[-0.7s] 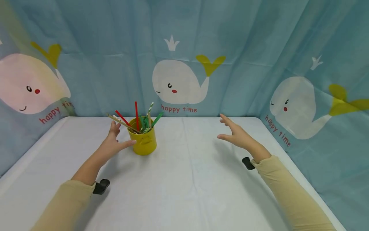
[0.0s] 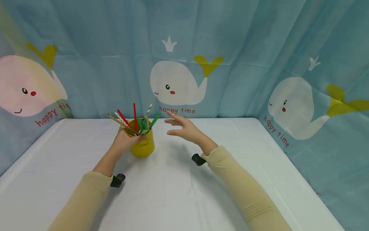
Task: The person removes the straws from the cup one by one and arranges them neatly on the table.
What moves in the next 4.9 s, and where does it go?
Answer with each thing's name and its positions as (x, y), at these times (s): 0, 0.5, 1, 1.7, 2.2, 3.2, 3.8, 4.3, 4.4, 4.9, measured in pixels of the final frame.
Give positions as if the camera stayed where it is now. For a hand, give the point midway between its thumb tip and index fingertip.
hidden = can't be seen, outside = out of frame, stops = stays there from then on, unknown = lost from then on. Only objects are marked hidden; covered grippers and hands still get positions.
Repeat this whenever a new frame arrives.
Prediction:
green wrapped straw: (151, 126) (151, 126) (151, 123) (182, 102) (184, 121) (177, 139) (177, 145) (176, 144) (175, 143) (175, 140)
right hand: (163, 121) (149, 122) (147, 122) (180, 97) (181, 111) (172, 133) (172, 140) (170, 142) (170, 141) (170, 138)

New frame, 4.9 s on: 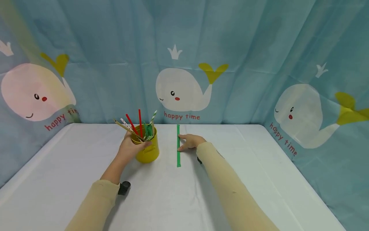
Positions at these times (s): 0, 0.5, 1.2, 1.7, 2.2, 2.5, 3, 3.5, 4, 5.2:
brown paper-wrapped straw: (153, 128) (153, 128) (153, 128) (152, 132) (157, 131) (165, 122) (185, 109) (190, 115) (193, 126) (192, 138)
right hand: (174, 143) (174, 143) (156, 131) (145, 134) (154, 124) (162, 118) (182, 104) (188, 106) (188, 117) (187, 130)

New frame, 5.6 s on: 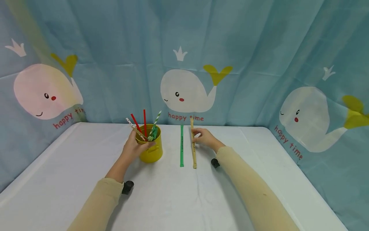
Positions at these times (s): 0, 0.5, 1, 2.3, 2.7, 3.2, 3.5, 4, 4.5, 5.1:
right hand: (188, 135) (188, 139) (187, 147) (185, 142) (173, 135) (160, 132) (153, 132) (147, 140) (154, 130) (158, 129)

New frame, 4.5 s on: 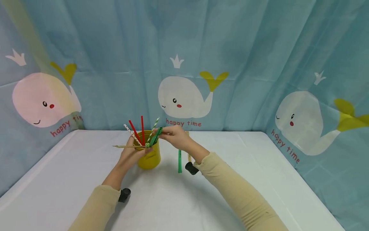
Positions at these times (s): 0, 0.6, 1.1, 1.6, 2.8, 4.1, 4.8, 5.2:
green wrapped straw: (156, 138) (157, 137) (159, 135) (182, 119) (201, 145) (197, 154) stops
right hand: (151, 135) (156, 134) (159, 129) (185, 114) (197, 130) (192, 148) stops

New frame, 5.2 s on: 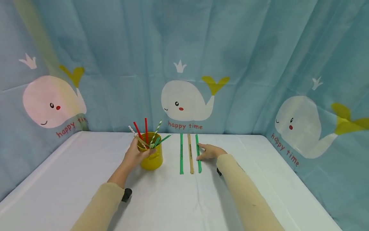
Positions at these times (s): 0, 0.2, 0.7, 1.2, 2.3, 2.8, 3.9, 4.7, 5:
green wrapped straw: (160, 141) (160, 141) (160, 141) (160, 141) (160, 141) (160, 143) (185, 125) (198, 131) (202, 136)
right hand: (193, 151) (193, 153) (193, 151) (193, 145) (160, 140) (156, 144) (185, 122) (195, 123) (197, 127)

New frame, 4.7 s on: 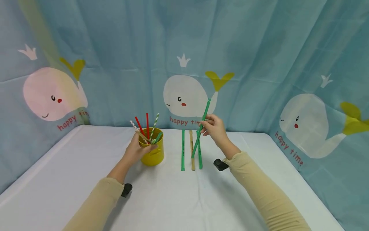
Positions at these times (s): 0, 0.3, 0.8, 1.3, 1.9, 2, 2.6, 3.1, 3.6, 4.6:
green wrapped straw: (201, 128) (205, 134) (208, 137) (209, 143) (208, 148) stops
right hand: (198, 120) (200, 124) (204, 129) (204, 135) (202, 142) (202, 144) (206, 150) stops

